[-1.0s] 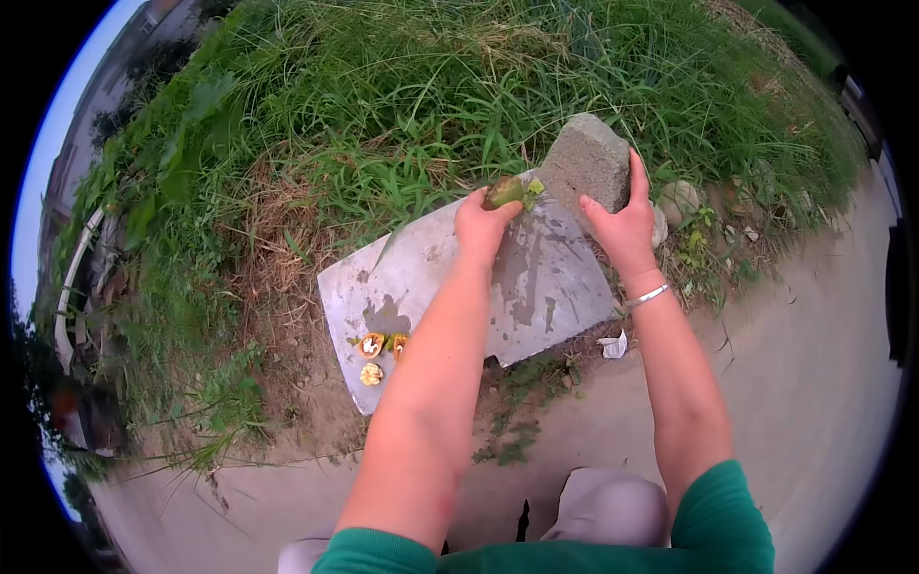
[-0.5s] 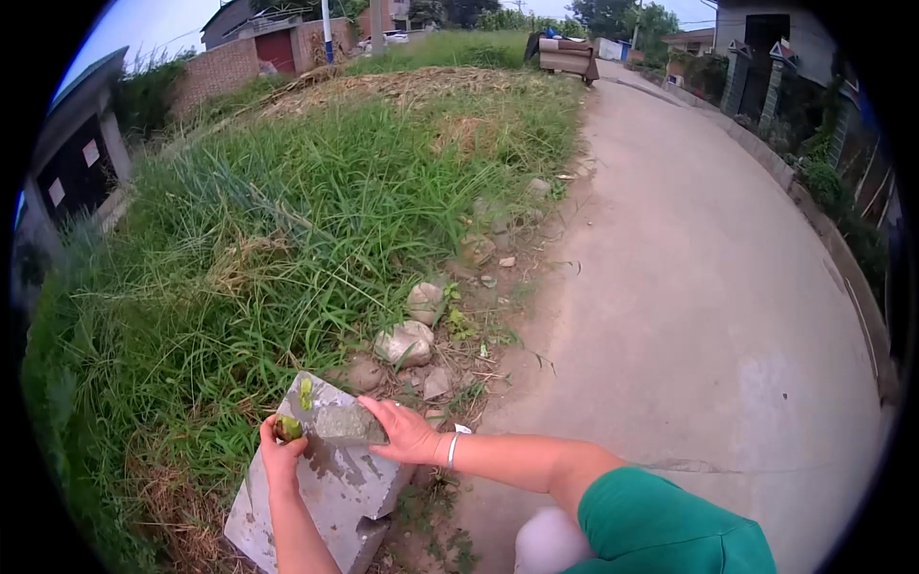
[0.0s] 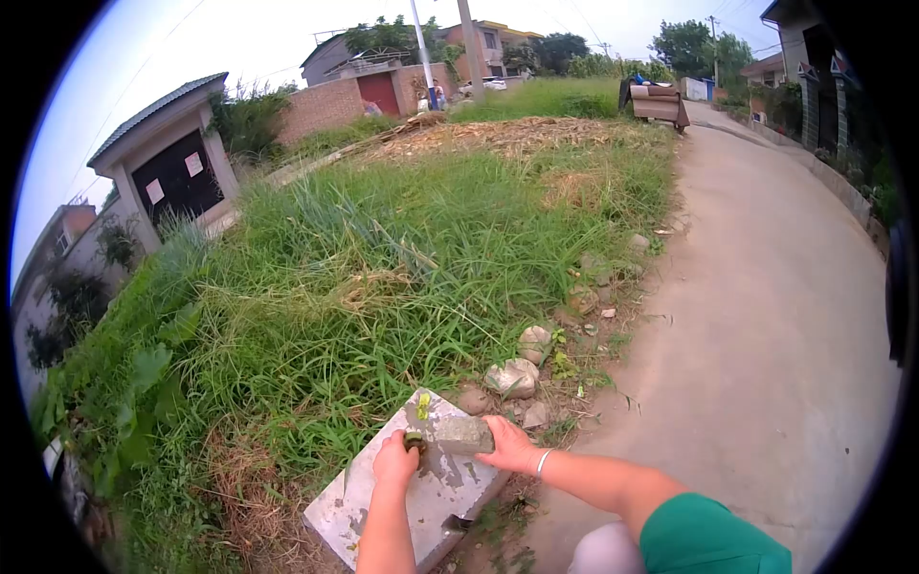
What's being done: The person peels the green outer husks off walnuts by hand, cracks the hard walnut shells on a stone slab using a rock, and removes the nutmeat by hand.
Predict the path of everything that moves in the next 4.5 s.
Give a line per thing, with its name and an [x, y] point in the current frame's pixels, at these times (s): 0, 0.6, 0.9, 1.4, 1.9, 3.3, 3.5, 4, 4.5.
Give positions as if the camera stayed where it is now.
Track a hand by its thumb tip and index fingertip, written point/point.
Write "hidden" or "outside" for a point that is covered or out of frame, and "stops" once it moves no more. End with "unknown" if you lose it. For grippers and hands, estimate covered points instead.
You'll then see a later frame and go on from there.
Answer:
gray rectangular rock: [462, 435] [463, 435] [465, 435] [464, 432] [481, 396] [380, 390] [375, 372] [426, 395] [418, 410]
walnut in green husk: [414, 441] [416, 445] [400, 442] [398, 447] [399, 422] [396, 417] [395, 407] [389, 413] [365, 437]
left hand: [417, 450]/[401, 432] [419, 455]/[406, 442] [406, 446]/[388, 439] [408, 453]/[388, 449] [411, 426]/[391, 427] [404, 428]/[394, 432] [403, 431]/[393, 430] [397, 424]/[378, 406] [368, 444]/[355, 428]
right hand: [477, 457]/[482, 419] [478, 457]/[484, 418] [478, 457]/[484, 417] [478, 452]/[485, 413] [485, 421]/[506, 385] [393, 410]/[395, 369] [386, 394]/[393, 353] [438, 414]/[440, 375] [432, 426]/[435, 388]

